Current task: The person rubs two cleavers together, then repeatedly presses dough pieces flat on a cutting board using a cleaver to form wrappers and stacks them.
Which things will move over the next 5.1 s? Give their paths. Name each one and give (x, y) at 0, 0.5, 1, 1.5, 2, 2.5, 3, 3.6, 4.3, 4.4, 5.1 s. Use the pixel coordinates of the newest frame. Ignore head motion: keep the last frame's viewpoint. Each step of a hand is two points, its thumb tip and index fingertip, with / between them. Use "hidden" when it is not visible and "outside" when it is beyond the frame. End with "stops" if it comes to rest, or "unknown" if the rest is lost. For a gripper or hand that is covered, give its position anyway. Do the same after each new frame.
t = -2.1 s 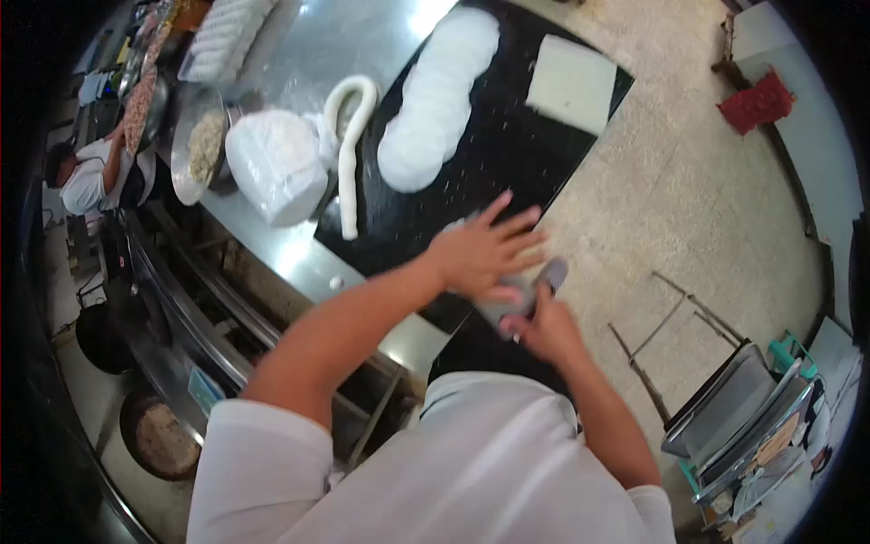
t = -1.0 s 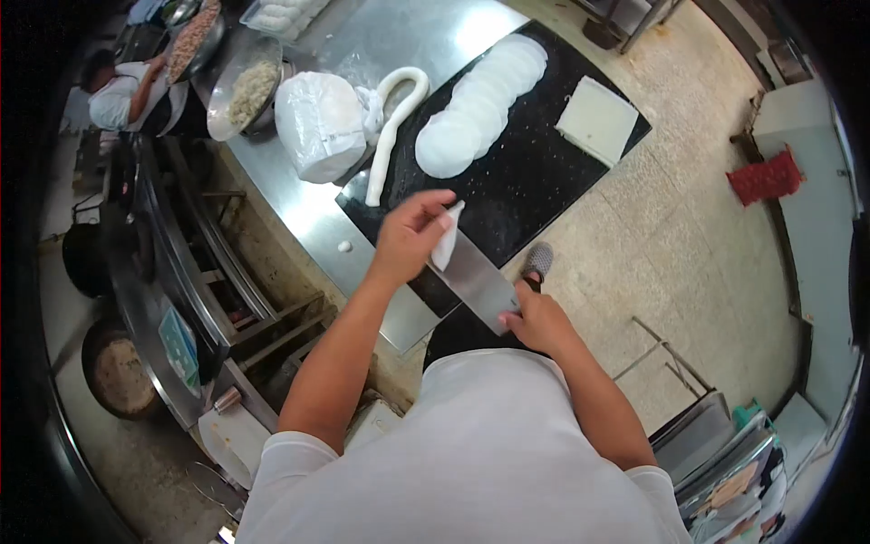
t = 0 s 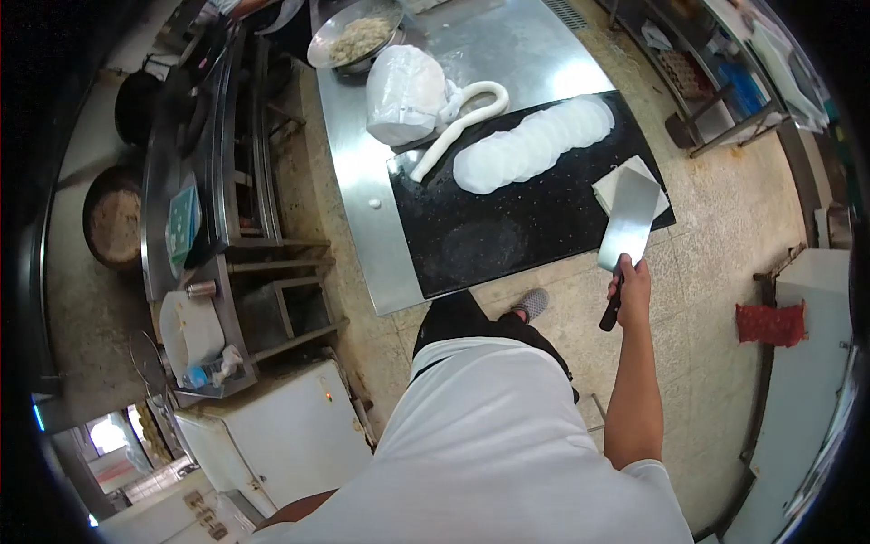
steel cleaver with black handle: (629, 222) (627, 222) (626, 225) (663, 215) (612, 230) (418, 189) (482, 284) (602, 230) (466, 303) (465, 299) (499, 264)
right hand: (625, 248)/(621, 257) (627, 244)/(625, 255) (626, 249)/(623, 259) (650, 245)/(645, 254) (598, 260)/(597, 264) (434, 228)/(442, 228) (482, 335)/(492, 337) (592, 258)/(584, 269) (470, 328)/(490, 316) (469, 325)/(494, 315) (488, 294)/(522, 286)

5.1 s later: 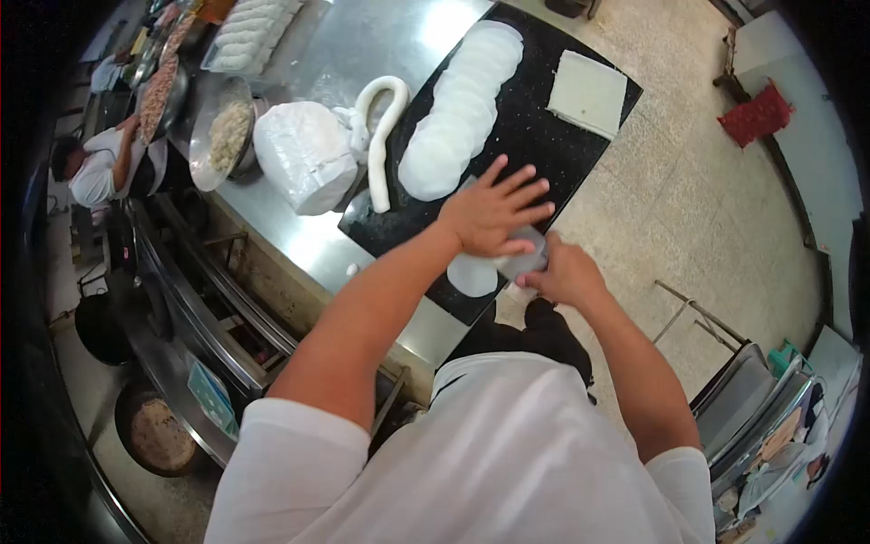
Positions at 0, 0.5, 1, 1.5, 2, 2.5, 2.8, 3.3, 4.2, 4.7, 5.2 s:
steel cleaver with black handle: (514, 248) (520, 240) (532, 241) (528, 244) (529, 322) (500, 303) (569, 241) (597, 112) (460, 292) (620, 115) (569, 251)
round white dough wrapper: (472, 275) (472, 275) (472, 275) (472, 275) (473, 273) (478, 267) (503, 46) hidden hidden hidden hidden
left hand: (528, 244)/(549, 204) (543, 237)/(562, 194) (556, 238)/(574, 196) (547, 250)/(571, 205) (491, 262)/(477, 245) (482, 248)/(480, 224) (488, 41)/(468, 23) (388, 197)/(360, 203) (387, 270)/(379, 271) (536, 275)/(544, 229) (531, 286)/(537, 237)
right hand: (523, 283)/(547, 251) (532, 276)/(555, 245) (542, 275)/(567, 248) (538, 274)/(563, 246) (540, 366)/(560, 352) (523, 322)/(532, 299) (606, 280)/(616, 266) (599, 150)/(597, 156) (513, 328)/(512, 316) (622, 157)/(613, 167) (576, 297)/(582, 304)

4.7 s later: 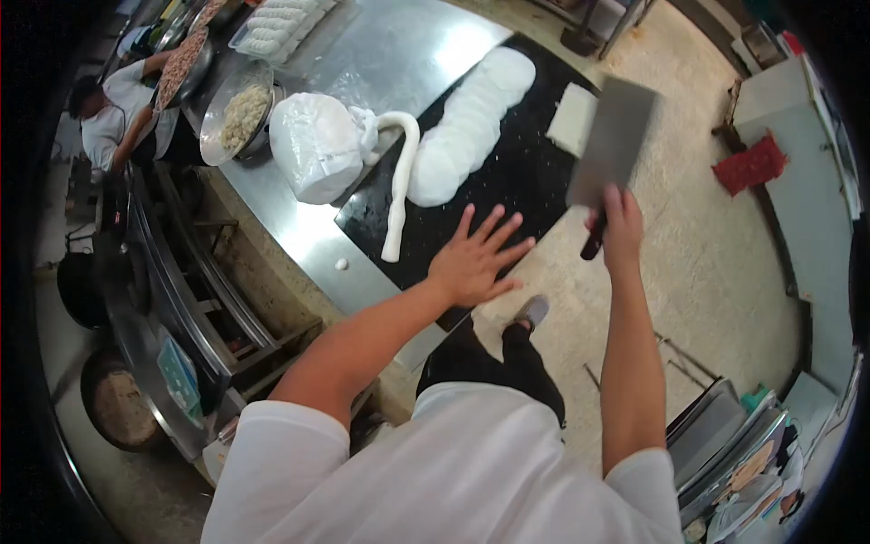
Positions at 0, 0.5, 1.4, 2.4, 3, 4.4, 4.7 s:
steel cleaver with black handle: (612, 146) (551, 270) (680, 183) (599, 142) (489, 297) (498, 309) (501, 253)
left hand: (517, 287)/(530, 245) (511, 297)/(522, 252) (511, 273)/(511, 226) (510, 270)/(521, 232) (511, 288)/(533, 251) (510, 323)/(534, 294) (514, 258)/(537, 218)
right hand: (610, 184)/(600, 193) (554, 314)/(559, 322) (666, 245)/(657, 245) (609, 170)/(599, 184) (508, 310)/(521, 311) (506, 342)/(534, 307) (514, 296)/(537, 271)

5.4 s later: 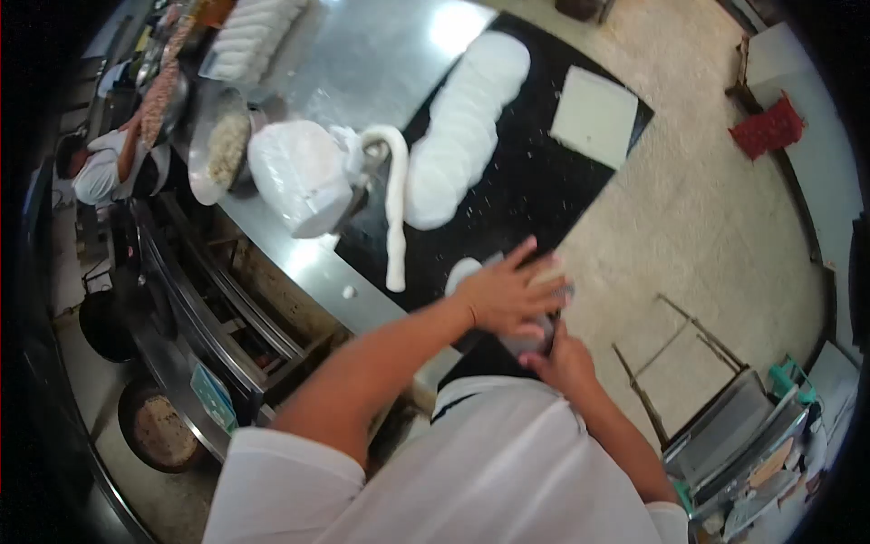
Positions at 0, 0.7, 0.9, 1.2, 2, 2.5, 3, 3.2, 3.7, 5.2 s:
steel cleaver with black handle: (519, 318) (540, 275) (543, 255) (522, 352) (570, 275) (607, 144) (393, 300) (409, 294) (661, 229) (503, 328)
round white dough wrapper: (464, 276) (464, 276) (464, 276) (471, 292) (506, 70) stops
round white dough wrapper: hidden hidden hidden hidden hidden hidden hidden (366, 293) hidden (466, 287)
left hand: (535, 320)/(560, 284) (562, 275)/(587, 230) (554, 232)/(546, 176) (484, 279)/(470, 262) (483, 64)/(474, 50) (410, 275)/(386, 270) (386, 285)/(370, 277) (379, 289)/(370, 282) (514, 299)/(519, 255) (521, 340)/(544, 306)
right hand: (525, 358)/(550, 324) (548, 306)/(574, 275) (537, 307)/(565, 288) (533, 399)/(553, 383) (604, 318)/(615, 303) (609, 188)/(607, 195) (445, 331)/(448, 325) (462, 344)/(464, 335) (647, 287)/(634, 275) (510, 363)/(536, 335)

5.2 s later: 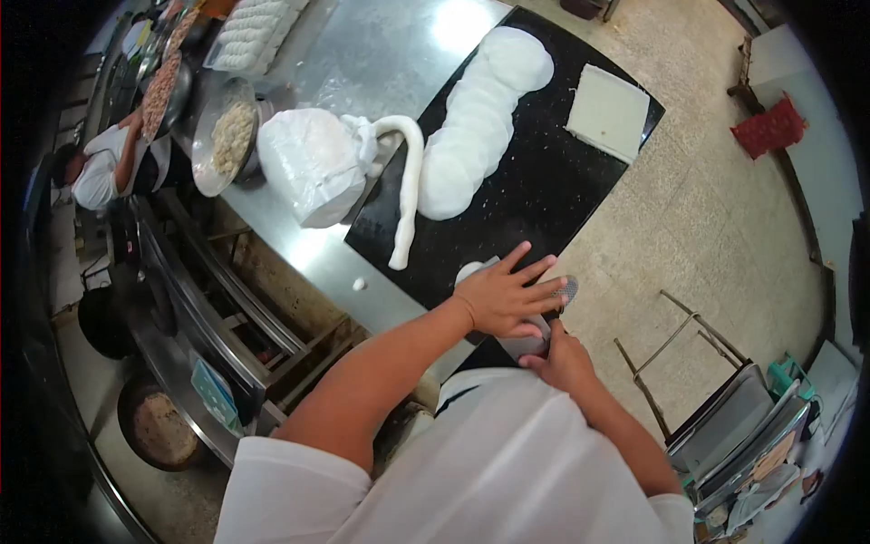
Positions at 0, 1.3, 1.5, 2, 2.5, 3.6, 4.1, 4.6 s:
steel cleaver with black handle: (517, 320) (540, 253) (516, 318) (540, 296) (507, 245) (592, 179) (411, 275) (659, 246)
round white dough wrapper: (470, 273) (470, 273) (470, 273) (470, 273) (475, 282) (518, 62) stops
left hand: (536, 332)/(559, 297) (562, 255)/(578, 208) (529, 314)/(550, 271) (545, 249)/(521, 211) (474, 272)/(469, 251) (409, 258)/(388, 256) (381, 276)/(373, 270) (521, 302)/(527, 256)
right hand: (523, 355)/(548, 327) (551, 299)/(576, 267) (526, 343)/(544, 311) (534, 340)/(563, 323) (531, 302)/(548, 288) (597, 224)/(596, 228) (459, 313)/(464, 304) (651, 301)/(643, 299)

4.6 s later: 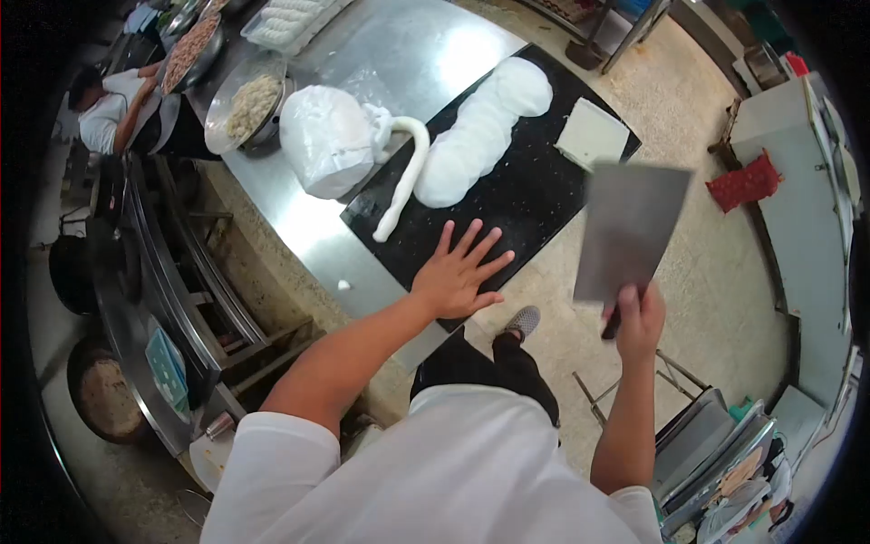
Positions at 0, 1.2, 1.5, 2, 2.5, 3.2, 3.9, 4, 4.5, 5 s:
steel cleaver with black handle: (629, 235) (494, 285) (486, 315) (489, 315) (493, 315) (516, 289) (528, 285) (514, 245) (537, 279) (601, 155)
round white dough wrapper: hidden (463, 256) (463, 256) (463, 256) (463, 256) (463, 256) (458, 270) (460, 268) (540, 136) (523, 89)
left hand: (499, 292)/(509, 250) (506, 298)/(533, 264) (496, 327)/(524, 295) (498, 322)/(526, 291) (506, 320)/(531, 290) (536, 293)/(559, 261) (471, 254)/(466, 241) (464, 250)/(462, 236) (515, 113)/(507, 101) (408, 214)/(382, 203)
right hand: (623, 280)/(615, 284) (505, 313)/(531, 293) (488, 348)/(513, 321) (491, 348)/(516, 325) (496, 349)/(520, 321) (516, 323)/(542, 300) (537, 336)/(556, 325) (523, 297)/(541, 286) (574, 311)/(583, 297) (599, 187)/(597, 193)

